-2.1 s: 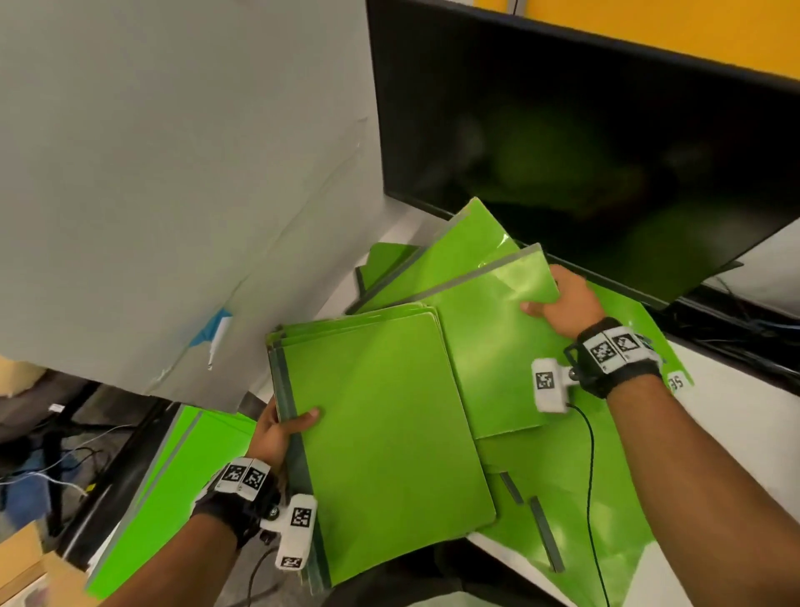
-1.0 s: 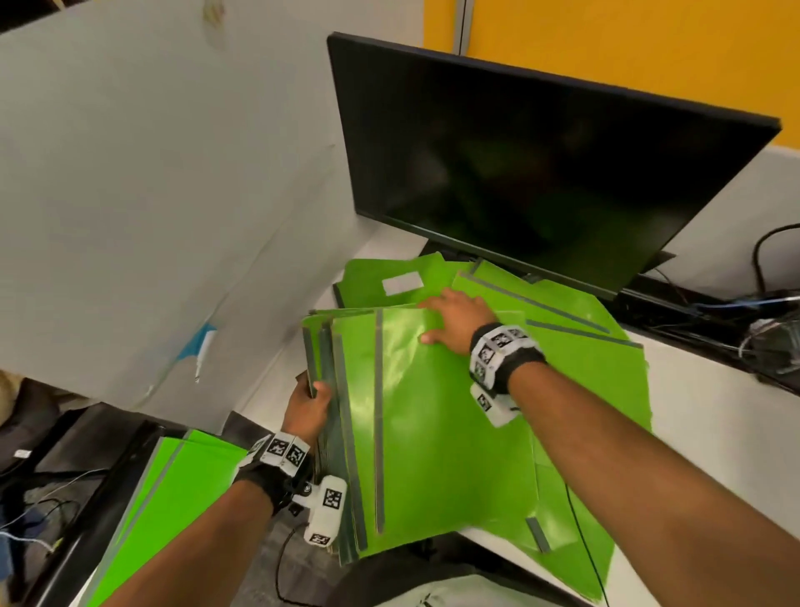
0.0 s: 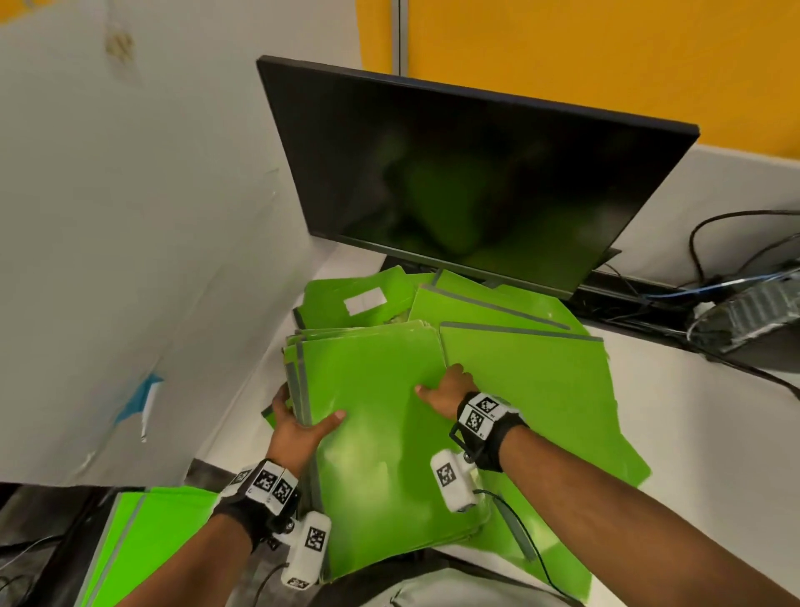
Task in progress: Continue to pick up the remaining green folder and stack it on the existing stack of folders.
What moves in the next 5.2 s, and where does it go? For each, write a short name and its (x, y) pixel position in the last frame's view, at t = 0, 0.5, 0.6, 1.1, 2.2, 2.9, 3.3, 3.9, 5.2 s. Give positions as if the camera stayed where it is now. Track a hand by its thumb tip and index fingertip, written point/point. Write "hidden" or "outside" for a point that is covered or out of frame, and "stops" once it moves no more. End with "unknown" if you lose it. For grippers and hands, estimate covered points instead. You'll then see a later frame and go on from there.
thick stack of green folders: (381, 448) (381, 456) (382, 456) (360, 439) (388, 439) (391, 445) (416, 441) (414, 435) (413, 434)
pair of plain green folders: (388, 448) (386, 457) (388, 459) (366, 443) (392, 443) (390, 448) hidden hidden hidden
plain green folders with grey spines: (531, 390) (531, 390) (536, 399) (496, 393) (579, 395) (589, 421) (446, 435) (431, 414) (443, 425)
left hand: (341, 415)/(295, 384) (345, 408)/(302, 398) (345, 417)/(304, 405) (321, 410)/(300, 395) (351, 400)/(316, 382) (359, 389)/(338, 383) (350, 398)/(339, 381) (384, 395)/(351, 367) (380, 400)/(361, 371)
right hand: (417, 383)/(457, 371) (456, 395)/(469, 382) (516, 389)/(547, 371) (565, 385)/(573, 380) (632, 385)/(647, 392) (583, 344)/(580, 316) (413, 354)/(416, 323) (462, 359)/(487, 361) (502, 376)/(548, 391)

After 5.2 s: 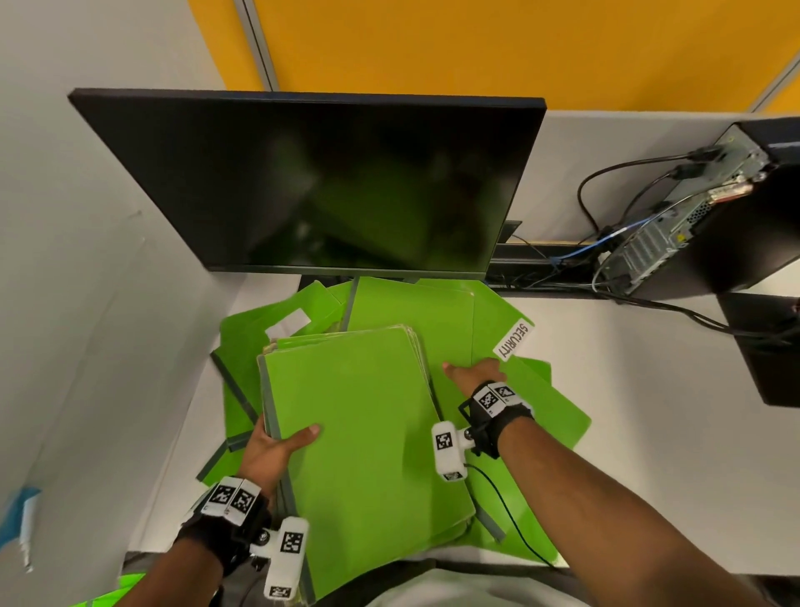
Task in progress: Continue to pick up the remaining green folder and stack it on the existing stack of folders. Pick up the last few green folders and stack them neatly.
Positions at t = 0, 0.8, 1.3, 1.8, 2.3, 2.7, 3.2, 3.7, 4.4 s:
thick stack of green folders: (362, 453) (329, 445) (332, 446) (339, 440) (334, 441) (345, 451) (345, 452) (344, 447) (348, 472)
plain green folders with grey spines: (368, 453) (331, 445) (335, 446) (342, 440) (334, 441) hidden hidden hidden hidden
bunch of plain green folders: (444, 332) (457, 356) (452, 355) (513, 359) (500, 416) (377, 430) (351, 447) (352, 443) (348, 473)
left hand: (319, 429)/(295, 402) (286, 425)/(271, 409) (286, 430)/(271, 416) (295, 423)/(273, 412) (302, 422)/(274, 414) (271, 425)/(255, 437) (289, 430)/(264, 434) (297, 432)/(271, 434) (301, 452)/(273, 441)
right hand: (439, 368)/(486, 371) (486, 376)/(505, 376) (475, 343)/(490, 349) (555, 347)/(579, 335) (547, 381)/(547, 337) (412, 378)/(428, 330) (390, 393)/(408, 356) (408, 392)/(419, 359) (403, 413)/(402, 374)

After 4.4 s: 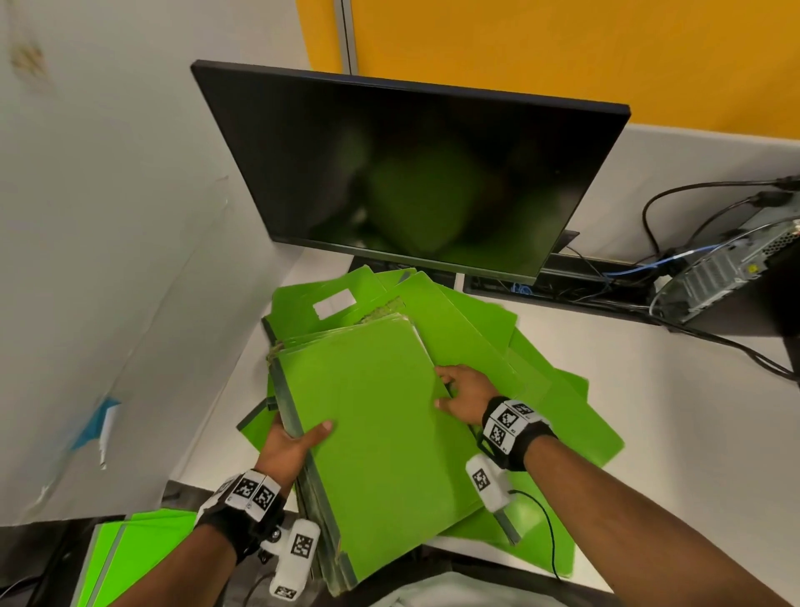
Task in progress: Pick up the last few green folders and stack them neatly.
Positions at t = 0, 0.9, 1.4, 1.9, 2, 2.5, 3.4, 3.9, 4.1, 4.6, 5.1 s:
thick stack of green folders: (375, 447) (346, 458) (322, 461) (363, 446) (374, 440) (390, 430) (388, 437) (387, 439) (388, 442) (359, 445) (371, 445)
bunch of plain green folders: (379, 444) (349, 458) (326, 461) (366, 447) (378, 440) (394, 431) hidden hidden hidden hidden hidden
green folders with torn-off label: (462, 344) (466, 361) (439, 360) (525, 368) (544, 365) (582, 379) (440, 402) (391, 433) (392, 438) (362, 439) (376, 439)
green folders labelled IT: hidden hidden hidden hidden hidden hidden hidden (480, 352) (480, 352) (467, 354) (524, 371)
left hand: (337, 417)/(310, 405) (294, 445)/(281, 434) (272, 452)/(263, 448) (315, 419)/(292, 410) (336, 405)/(308, 402) (350, 401)/(323, 389) (333, 400)/(324, 397) (348, 403)/(321, 391) (359, 415)/(324, 389) (314, 417)/(290, 404) (326, 418)/(285, 403)
right hand: (434, 402)/(438, 365) (517, 388)/(528, 365) (469, 359)/(494, 368) (569, 375)/(598, 371) (587, 370)/(612, 364) (647, 393)/(646, 374) (490, 397)/(503, 360) (432, 404)/(464, 377) (428, 400)/(464, 375) (466, 375)/(502, 371) (584, 395)/(598, 385)

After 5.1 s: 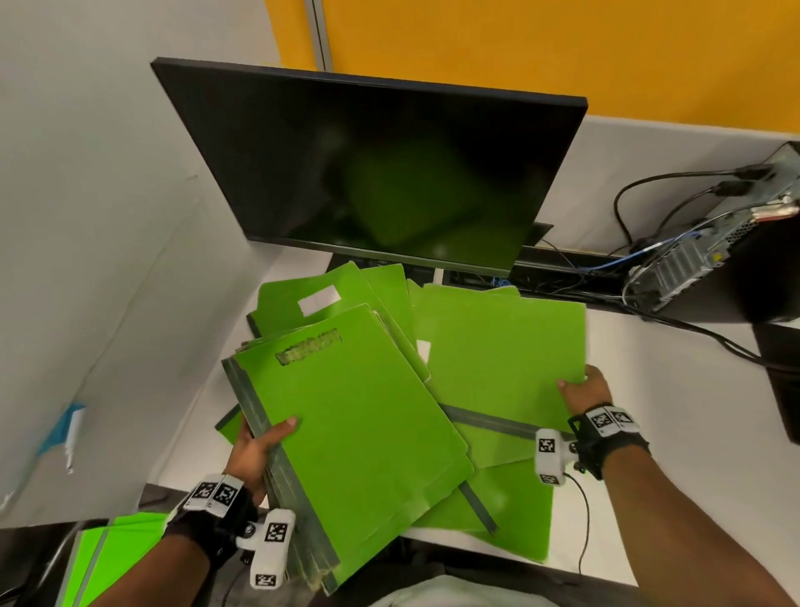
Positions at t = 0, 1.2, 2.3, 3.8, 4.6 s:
thick stack of green folders: (348, 441) (358, 423) (353, 421) (349, 426) (347, 437)
green folders with torn-off label: (352, 434) (363, 417) (356, 414) hidden hidden
green folders labelled IT: (500, 363) (508, 398) (507, 372) (355, 419) (354, 433)
green folder labelled SECURITY: hidden hidden hidden (468, 363) (487, 383)
left hand: (299, 416)/(261, 403) (314, 405)/(280, 396) (311, 406)/(277, 393) (306, 402)/(283, 398) (294, 421)/(271, 411)
right hand: (558, 384)/(571, 374) (552, 361)/(569, 357) (557, 366)/(566, 363) (420, 391)/(422, 355) (533, 367)/(533, 352)

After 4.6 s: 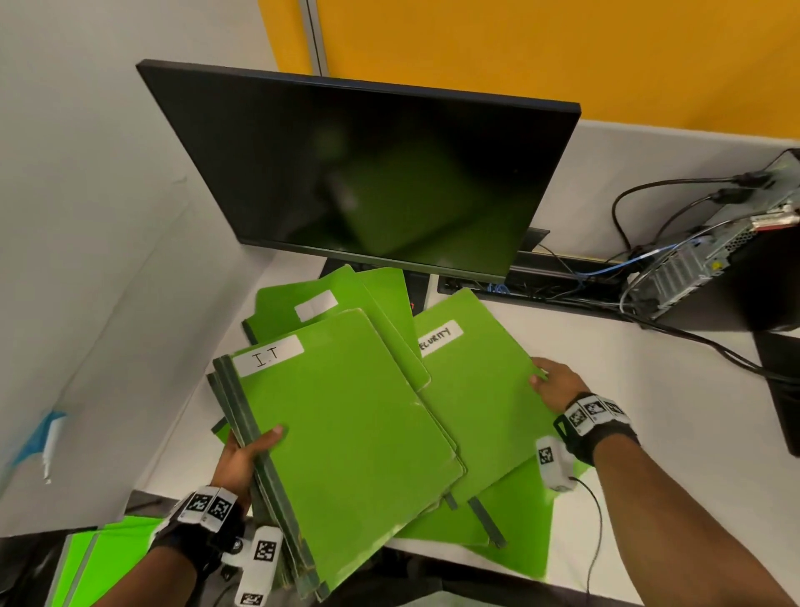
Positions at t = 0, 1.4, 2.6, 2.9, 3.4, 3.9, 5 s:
thick stack of green folders: (338, 444) (341, 442) (335, 457) (336, 453) (320, 473) (345, 467) (361, 457)
green folder labelled SECURITY: (481, 390) (553, 393) (332, 437) (335, 437) (314, 459) (341, 452) (360, 437)
green folders with blank white label: (320, 307) (320, 307) (320, 307) (320, 307) (327, 326) (447, 362) (521, 384)
left hand: (283, 429)/(261, 417) (288, 430)/(264, 419) (280, 419)/(278, 421) (284, 425)/(271, 420) (265, 456)/(256, 457) (286, 448)/(280, 436) (307, 428)/(281, 421)
right hand: (528, 375)/(529, 360) (618, 403)/(613, 360) (398, 417)/(406, 376) (418, 371)/(423, 348) (391, 363)/(411, 343) (527, 383)/(523, 364) (589, 385)/(599, 365)

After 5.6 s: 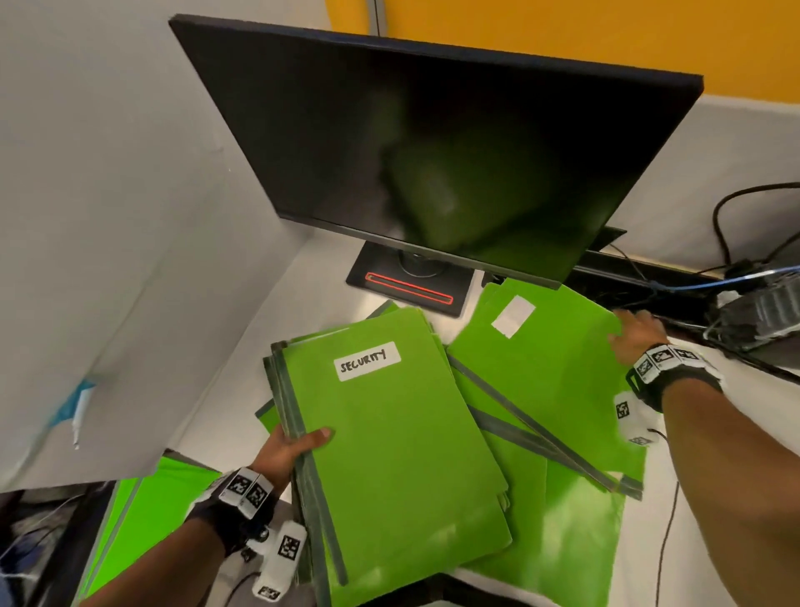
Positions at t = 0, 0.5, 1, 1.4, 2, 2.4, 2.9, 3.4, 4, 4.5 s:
thick stack of green folders: (388, 453) (389, 446) (387, 446) (373, 443) (368, 448) (374, 454) (358, 459) (354, 448) (356, 451) (332, 457)
green folders with blank white label: (550, 378) (563, 387) (616, 431) (563, 450) (376, 450) (380, 451) (363, 457) (362, 449) (360, 452) (341, 458)
small bunch of plain green folders: (562, 526) (562, 526) (562, 526) (562, 526) (562, 526) (562, 526) (527, 452) (549, 454) (560, 445) (595, 408)
left hand: (334, 433)/(324, 407) (335, 427)/(330, 405) (336, 423)/(329, 407) (333, 418)/(326, 402) (320, 410)/(312, 393) (321, 420)/(314, 403) (303, 425)/(294, 407) (307, 415)/(292, 395) (309, 418)/(300, 411) (282, 434)/(285, 421)
right hand: (606, 337)/(615, 312) (607, 356)/(620, 333) (679, 398)/(683, 373) (639, 433)/(639, 411) (459, 428)/(458, 389) (485, 407)/(489, 389) (509, 420)/(544, 410) (603, 450)/(643, 445) (603, 434)/(626, 433) (649, 378)/(665, 335)

